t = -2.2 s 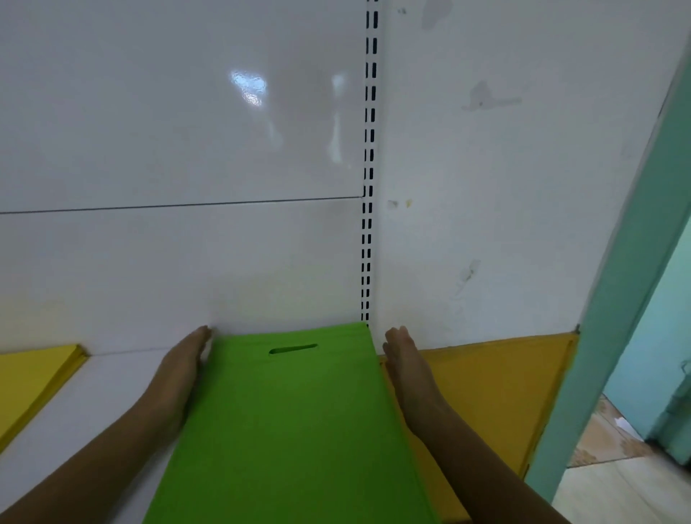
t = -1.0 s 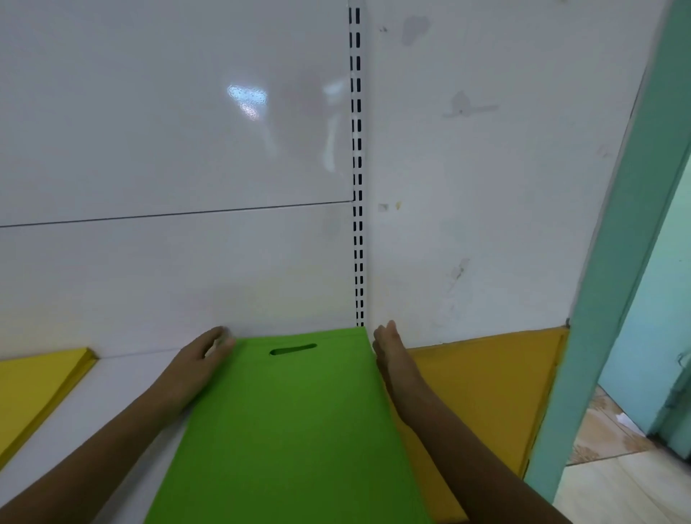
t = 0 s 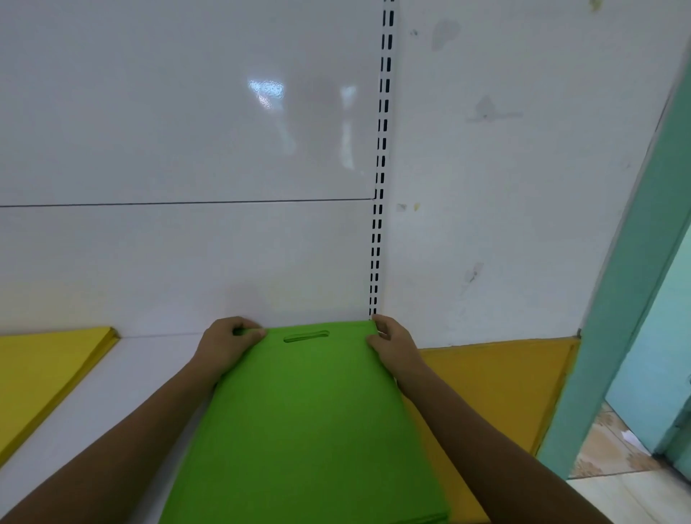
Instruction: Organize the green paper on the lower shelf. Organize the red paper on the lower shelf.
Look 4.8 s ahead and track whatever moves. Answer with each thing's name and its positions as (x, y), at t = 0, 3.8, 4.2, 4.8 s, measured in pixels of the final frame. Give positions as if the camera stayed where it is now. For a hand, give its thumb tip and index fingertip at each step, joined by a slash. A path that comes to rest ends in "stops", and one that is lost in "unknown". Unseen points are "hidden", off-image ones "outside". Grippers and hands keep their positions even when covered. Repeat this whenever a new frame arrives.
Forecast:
stack of green paper bags: (307, 408) (311, 420) stops
right hand: (371, 339)/(368, 321) (454, 416)/(413, 400) unknown

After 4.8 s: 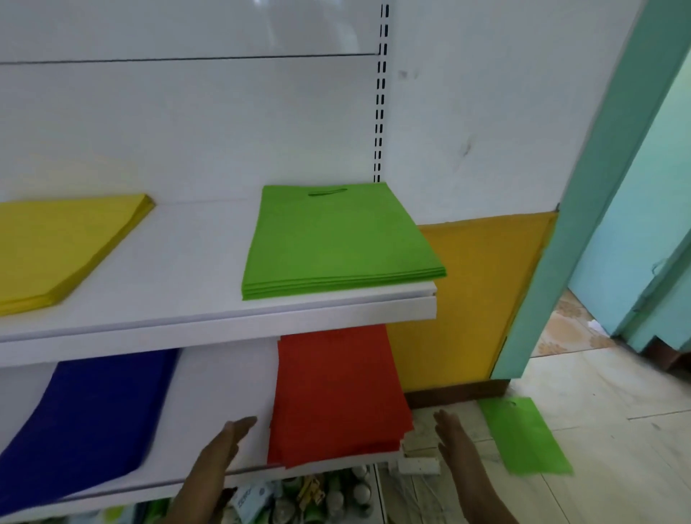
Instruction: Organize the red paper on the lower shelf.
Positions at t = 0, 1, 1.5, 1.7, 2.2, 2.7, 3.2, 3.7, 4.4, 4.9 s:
stack of red paper bags: (338, 391) (338, 391) (337, 380) (330, 382) (332, 380) (332, 380) (332, 388) (325, 405) (327, 401) (338, 399)
left hand: (227, 416)/(249, 419) (268, 345)/(266, 342) (288, 323)/(294, 319) (280, 326)/(293, 325) (266, 326)/(278, 326) (259, 342)/(269, 344) (273, 392)/(286, 385) (326, 454)/(330, 414) (263, 387)/(266, 372) (296, 399)/(307, 400)
right hand: (439, 403)/(438, 409) (407, 341)/(397, 340) (377, 319)/(363, 327) (366, 316)/(359, 317) (382, 322)/(379, 321) (392, 338)/(391, 336) (398, 387)/(390, 381) (342, 442)/(337, 412) (407, 389)/(402, 377) (397, 373)/(385, 377)

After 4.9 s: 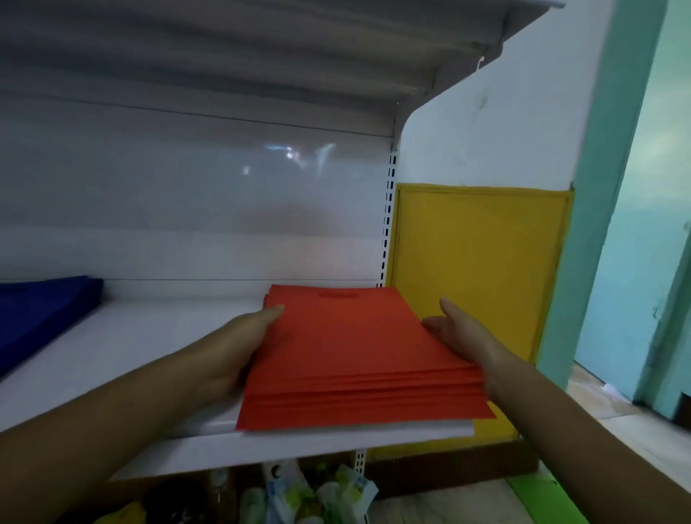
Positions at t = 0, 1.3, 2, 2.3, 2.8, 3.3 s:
stack of red paper bags: (351, 346) (335, 355) (341, 360) (339, 357) stops
left hand: (288, 315)/(305, 325) (264, 268)/(272, 281) (333, 296)/(330, 295) (327, 295)/(325, 297) (329, 295)/(330, 296) (327, 294)/(326, 292)
right hand: (441, 304)/(417, 330) (401, 273)/(400, 282) (405, 285)/(401, 291) (410, 294)/(405, 303) (401, 297)/(391, 309) (405, 307)/(394, 319)

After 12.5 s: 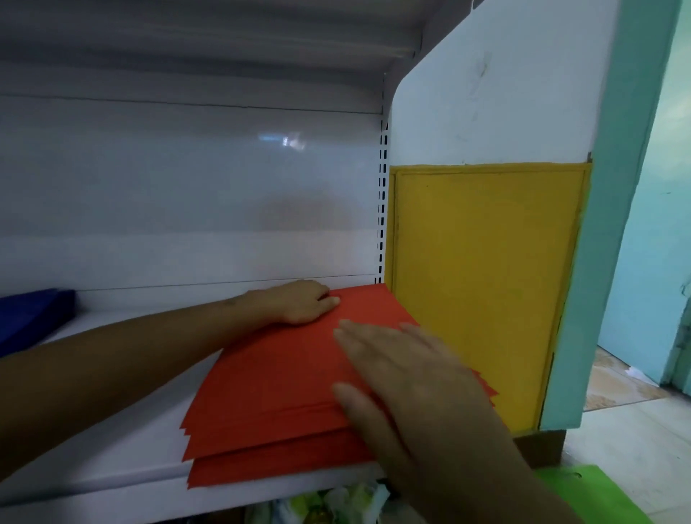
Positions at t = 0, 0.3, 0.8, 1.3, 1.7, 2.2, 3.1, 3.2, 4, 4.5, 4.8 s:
stack of red paper bags: (315, 373) (328, 367) (319, 365) (318, 372) (319, 374) (323, 370) (321, 370) (320, 369) (323, 366) stops
left hand: (336, 299)/(322, 306) (334, 348)/(339, 318) (293, 404)/(300, 380) (300, 421)/(318, 391) (296, 456)/(321, 392) (296, 428)/(313, 405) (295, 418)/(289, 427) (297, 418)/(292, 427) (280, 442)/(286, 407) (309, 397)/(319, 380) (315, 385)/(315, 379)
right hand: (338, 373)/(331, 337) (407, 392)/(387, 352) unknown

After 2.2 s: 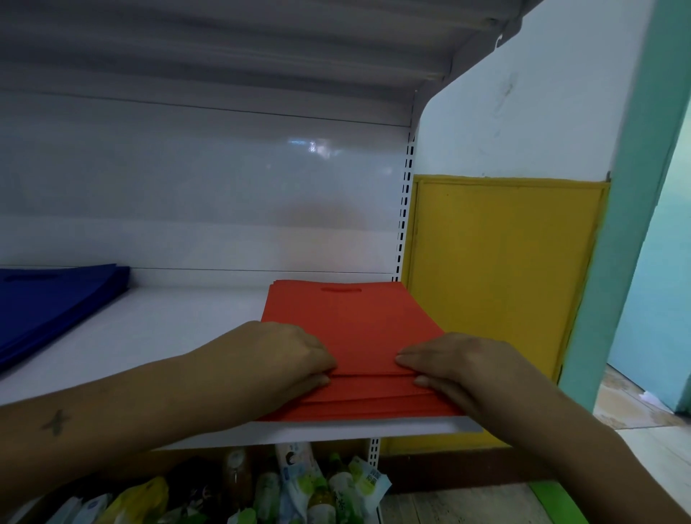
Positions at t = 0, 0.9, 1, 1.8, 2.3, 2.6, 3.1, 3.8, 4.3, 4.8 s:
left hand: (330, 377)/(339, 369) (328, 372)/(319, 384) (328, 373)/(322, 384) (311, 395)/(315, 371) (337, 360)/(344, 351) (346, 348)/(343, 347) (317, 393)/(327, 376) (319, 372)/(348, 363) (347, 414)/(361, 388) (348, 410)/(384, 389)
right hand: (413, 376)/(392, 364) (431, 388)/(402, 363) (434, 391)/(404, 364) (420, 389)/(398, 367) (431, 387)/(401, 360) (435, 369)/(404, 352) (435, 379)/(407, 357) (421, 363)/(404, 341) (428, 384)/(413, 353) (433, 403)/(412, 373)

